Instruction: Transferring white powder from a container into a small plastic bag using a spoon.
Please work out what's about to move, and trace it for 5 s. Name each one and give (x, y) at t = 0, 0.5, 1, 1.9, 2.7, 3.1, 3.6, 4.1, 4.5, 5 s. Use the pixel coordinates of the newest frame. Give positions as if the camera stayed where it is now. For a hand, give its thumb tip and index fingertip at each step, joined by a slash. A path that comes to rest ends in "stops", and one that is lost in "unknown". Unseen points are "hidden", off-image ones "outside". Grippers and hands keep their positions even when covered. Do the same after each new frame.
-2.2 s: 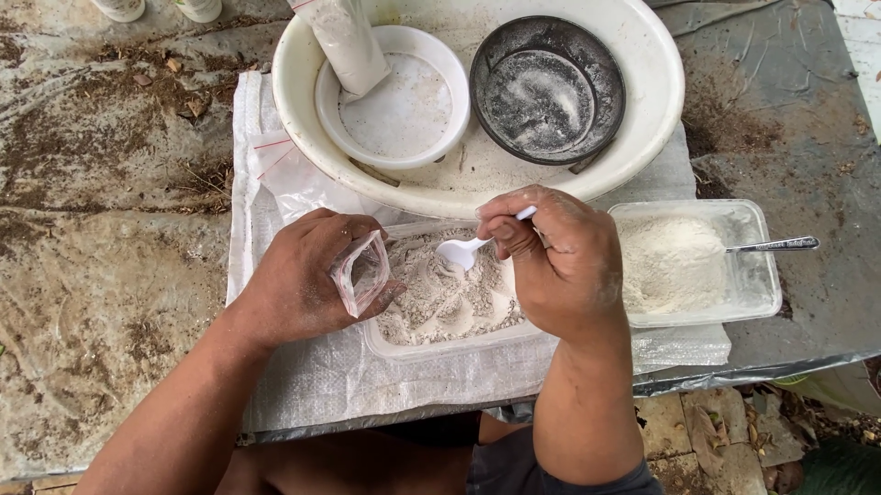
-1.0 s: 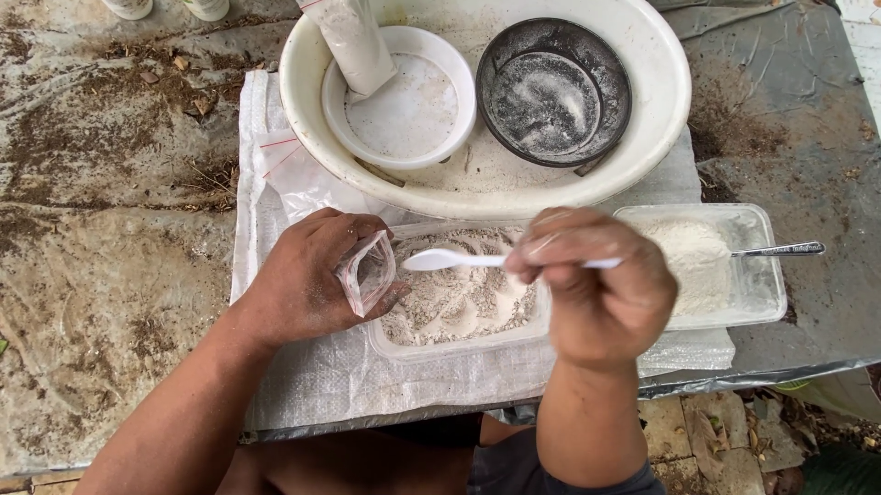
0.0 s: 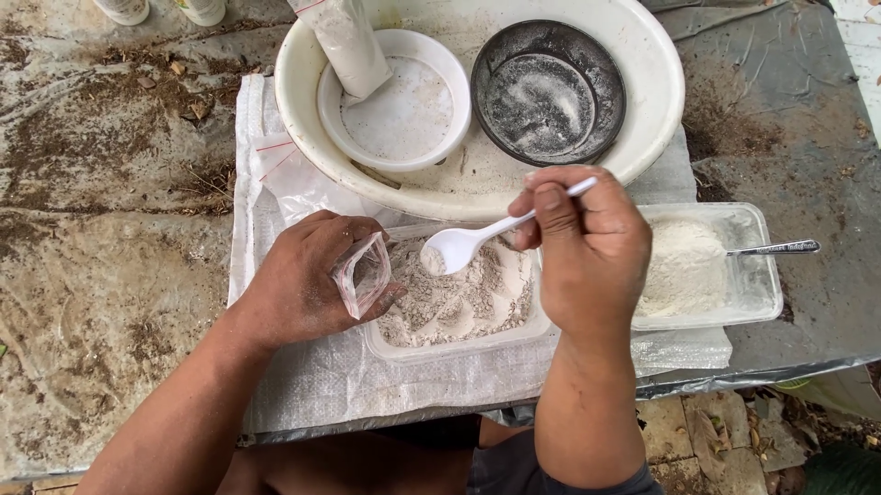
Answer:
white plastic spoon: (487, 232) (400, 271) (494, 243) (466, 253) (475, 241) (473, 247) (481, 245) (492, 237) (470, 243) (482, 246)
right hand: (542, 186)/(532, 186) (435, 303)/(430, 290) (518, 206)/(504, 210) (545, 216)/(538, 209) (505, 208)/(491, 209) (494, 205)/(484, 212) (562, 201)/(549, 198) (557, 217)/(540, 211) (492, 210)/(480, 213) (561, 206)/(551, 202)

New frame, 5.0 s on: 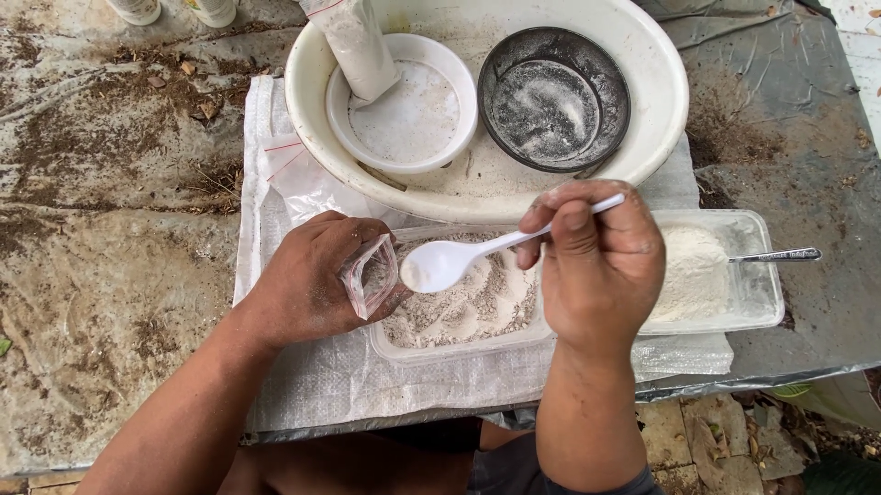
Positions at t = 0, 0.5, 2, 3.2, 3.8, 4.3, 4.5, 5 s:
left hand: (405, 294)/(389, 238) (402, 304)/(392, 242) (392, 321)/(384, 236) (398, 296)/(386, 242) stops
right hand: (569, 210)/(558, 206) (573, 253)/(558, 239) (580, 190)/(552, 193) (515, 211)/(499, 219) (561, 215)/(532, 216) (533, 216)/(516, 220) (496, 220)/(483, 223) (504, 218)/(487, 226)

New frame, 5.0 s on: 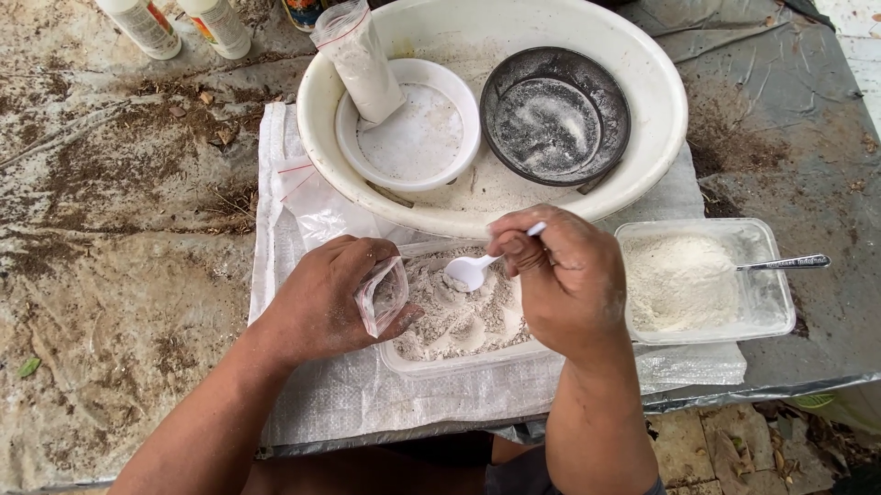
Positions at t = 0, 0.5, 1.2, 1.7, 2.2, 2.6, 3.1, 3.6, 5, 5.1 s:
white plastic spoon: (485, 263) (499, 259) (480, 269) (478, 268) (478, 270) (500, 256) (429, 280) (496, 255) (476, 273) (486, 268)
right hand: (506, 233)/(490, 240) (578, 211)/(551, 213) (498, 241)/(489, 243) (496, 239)/(480, 245) (488, 237)/(477, 243) (578, 202)/(553, 208) (476, 293)/(460, 290) (509, 230)/(497, 232) (489, 244)/(478, 250) (511, 236)/(497, 240)

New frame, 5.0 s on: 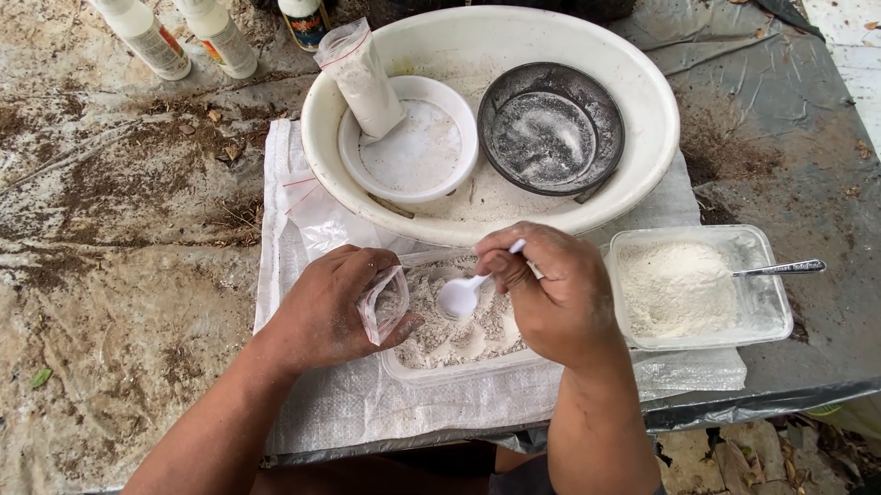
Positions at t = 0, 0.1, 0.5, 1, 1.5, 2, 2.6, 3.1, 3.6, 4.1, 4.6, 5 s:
white plastic spoon: (476, 282) (485, 276) (485, 274) (489, 271) (467, 275) (484, 276) (493, 268) (490, 270) (471, 278) (496, 272) (492, 260) (477, 273)
small clear zip bag: (384, 304) (384, 304) (384, 305) (385, 304) (382, 307) (376, 299) (361, 283) (384, 299) (381, 301) (380, 300) (336, 270) (379, 299)
left hand: (410, 321)/(397, 269) (410, 321)/(397, 269) (411, 321)/(396, 269) (411, 321)/(398, 269) (411, 320)/(398, 267) (398, 321)/(394, 263) (391, 305)/(384, 262) (406, 316)/(396, 267) (409, 320)/(396, 269) (406, 314)/(391, 267) (377, 282)/(358, 246) (400, 312)/(388, 268)
right hand: (488, 254)/(477, 259) (509, 245)/(496, 250) (496, 245)/(487, 250) (509, 240)/(493, 244) (520, 257)/(505, 256) (555, 282)/(533, 273) (497, 238)/(496, 238) (500, 234)/(491, 242) (538, 253)/(516, 248) (559, 255)/(534, 250) (517, 235)/(506, 238) (487, 248)/(478, 250)

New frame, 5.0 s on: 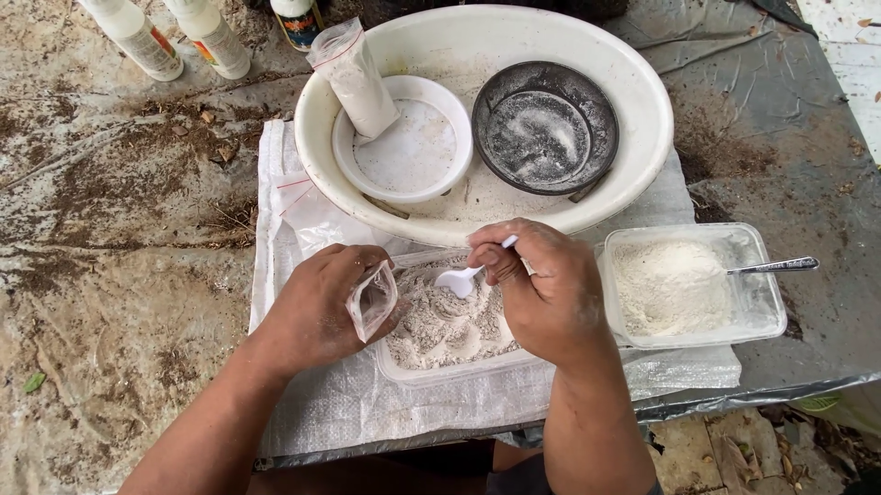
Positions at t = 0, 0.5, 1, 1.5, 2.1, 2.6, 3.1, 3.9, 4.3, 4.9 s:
white plastic spoon: (471, 272) (491, 262) (419, 290) (490, 263) (472, 296) (479, 283) (479, 281) (477, 272) (491, 263) (398, 298)
right hand: (480, 247)/(472, 250) (540, 212)/(523, 215) (454, 293)/(441, 293) (508, 237)/(496, 239) (477, 270)/(470, 273) (493, 248)/(484, 257) (492, 245)/(482, 257) (484, 239)/(479, 243) (520, 221)/(508, 228) (433, 314)/(420, 313)

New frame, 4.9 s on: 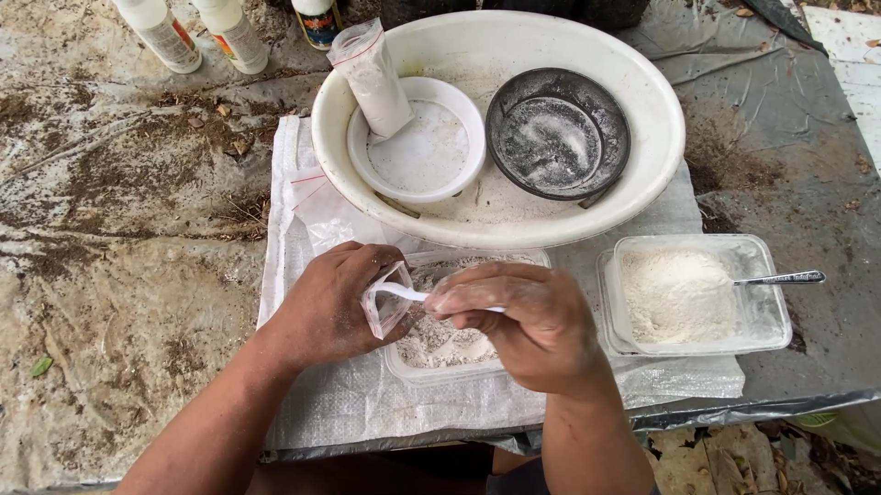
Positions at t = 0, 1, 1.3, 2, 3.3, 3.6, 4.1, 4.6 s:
white plastic spoon: (416, 296) (479, 270) (483, 272) (491, 278) (491, 280) (487, 285) (491, 267) (512, 262)
right hand: (450, 312)/(437, 311) (500, 242)/(487, 247) (498, 244)/(489, 248) (496, 246)/(490, 254) (501, 257)/(494, 256) (497, 257)/(488, 260) (562, 234)/(552, 230) (578, 244)/(563, 238)

